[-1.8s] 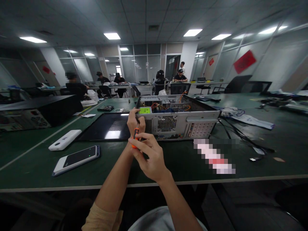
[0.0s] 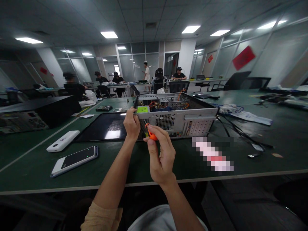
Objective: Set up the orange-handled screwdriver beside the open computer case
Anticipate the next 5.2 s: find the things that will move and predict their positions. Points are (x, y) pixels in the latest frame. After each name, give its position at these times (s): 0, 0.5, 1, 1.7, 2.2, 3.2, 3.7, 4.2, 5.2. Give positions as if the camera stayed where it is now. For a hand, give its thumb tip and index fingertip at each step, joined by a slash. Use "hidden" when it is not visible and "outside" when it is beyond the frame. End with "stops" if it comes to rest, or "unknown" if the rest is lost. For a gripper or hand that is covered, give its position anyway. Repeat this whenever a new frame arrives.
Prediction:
orange-handled screwdriver: (151, 133) (154, 131) (168, 127) (175, 135) (154, 153) (151, 153) (151, 158) stops
right hand: (151, 141)/(148, 128) (156, 139)/(152, 127) (170, 134)/(168, 123) (181, 142)/(176, 136) (159, 166)/(149, 160) (153, 170)/(144, 163) (146, 170)/(149, 158) (148, 169)/(148, 160) (153, 172)/(144, 160)

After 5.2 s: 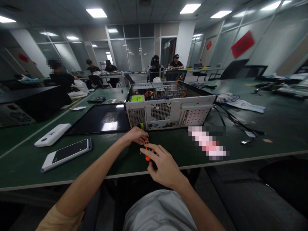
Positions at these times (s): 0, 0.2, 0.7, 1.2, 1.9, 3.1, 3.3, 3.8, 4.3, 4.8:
left hand: (149, 135)/(149, 138) (151, 134)/(149, 137) (149, 134)/(149, 136) (152, 135)/(149, 138) (151, 135)/(147, 139) (150, 135)/(149, 137) (149, 135)/(150, 137) (149, 134)/(149, 137) (144, 132)/(147, 129) (150, 130)/(161, 120)
right hand: (149, 161)/(140, 150) (144, 157)/(147, 147) (142, 159)/(145, 150) (149, 162)/(140, 158) (151, 161)/(140, 150) (151, 156)/(148, 149) (155, 157)/(146, 151) (150, 161)/(142, 149) (148, 155)/(148, 150) (151, 154)/(143, 148)

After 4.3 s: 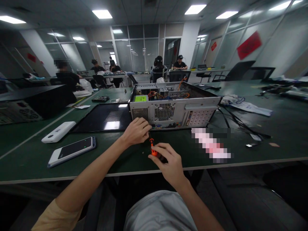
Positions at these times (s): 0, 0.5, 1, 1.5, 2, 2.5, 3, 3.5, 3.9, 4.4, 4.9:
orange-handled screwdriver: (153, 147) (151, 144) (151, 147) (153, 145) (153, 147) (156, 147) (161, 148) (160, 148) (162, 145) stops
left hand: (147, 132)/(150, 129) (152, 131)/(164, 121) (153, 130)/(166, 120) (152, 131)/(166, 120) (152, 132)/(166, 120) (153, 129)/(167, 120) (153, 132)/(167, 121) (155, 127)/(161, 122) (130, 107)/(131, 105) (133, 161)/(137, 153) (143, 158)/(143, 154)
right hand: (150, 155)/(151, 149) (153, 154)/(146, 148) (151, 155)/(149, 148) (152, 155)/(146, 150) (152, 155)/(149, 152) (153, 151)/(153, 144) (161, 149)/(159, 147) (160, 149)/(159, 146) (165, 149)/(160, 145) stops

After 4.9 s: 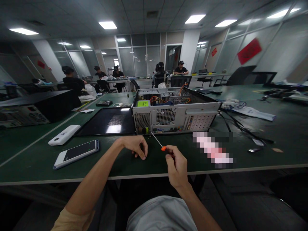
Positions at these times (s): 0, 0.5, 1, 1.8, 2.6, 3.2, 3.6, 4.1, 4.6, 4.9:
orange-handled screwdriver: (165, 150) (164, 150) (164, 150) (163, 151) (163, 152) (161, 150) (159, 152) (155, 150) stops
left hand: (146, 161)/(145, 158) (145, 155)/(147, 151) (147, 148)/(147, 147) (149, 128)/(148, 127) (147, 131)/(149, 130) (150, 130)/(150, 128) (150, 128)/(151, 127) (149, 126)/(150, 126) (153, 132)/(154, 134) (154, 137)/(155, 137)
right hand: (168, 154)/(164, 149) (168, 154)/(163, 150) (167, 155)/(163, 150) (164, 155)/(162, 150) (164, 155)/(161, 151) (161, 154)/(163, 148) (160, 160)/(156, 151) (151, 161)/(150, 154) (148, 163)/(148, 154) (153, 160)/(150, 155)

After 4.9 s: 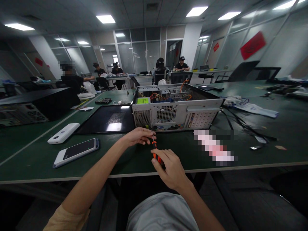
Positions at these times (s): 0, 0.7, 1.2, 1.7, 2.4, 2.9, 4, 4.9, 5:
left hand: (155, 135)/(155, 135) (157, 143)/(155, 145) (157, 143)/(155, 145) (157, 142)/(154, 145) (161, 144)/(152, 147) (161, 145)/(152, 146) (160, 144)/(152, 145) (159, 144)/(153, 144) (159, 144)/(154, 144)
right hand: (153, 159)/(150, 153) (156, 155)/(151, 152) (155, 155)/(151, 151) (150, 157)/(150, 151) (148, 162)/(151, 153) (148, 158)/(156, 156) stops

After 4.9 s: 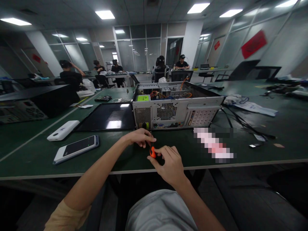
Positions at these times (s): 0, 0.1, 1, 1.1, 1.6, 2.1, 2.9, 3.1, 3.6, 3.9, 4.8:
orange-handled screwdriver: (152, 150) (153, 149) (153, 149) (154, 149) (155, 148) (155, 149) (155, 145) (157, 144) (157, 144) (157, 145) (154, 146)
left hand: (159, 142)/(153, 142) (159, 142)/(154, 141) (160, 141)/(153, 142) (160, 141)/(154, 142) (161, 141)/(153, 143) (161, 142)/(153, 143) (149, 131)/(148, 132) (150, 134)/(150, 132) (151, 135)/(151, 134) (148, 133)/(144, 132) (149, 141)/(149, 139)
right hand: (149, 155)/(154, 154) (150, 154)/(156, 154) (149, 154)/(157, 157) (150, 152)/(158, 158) (153, 150)/(158, 158) (152, 151)/(157, 155) (152, 149)/(158, 154) (154, 148)/(160, 150) (153, 148)/(158, 145) (154, 149)/(157, 147) (152, 153)/(152, 147)

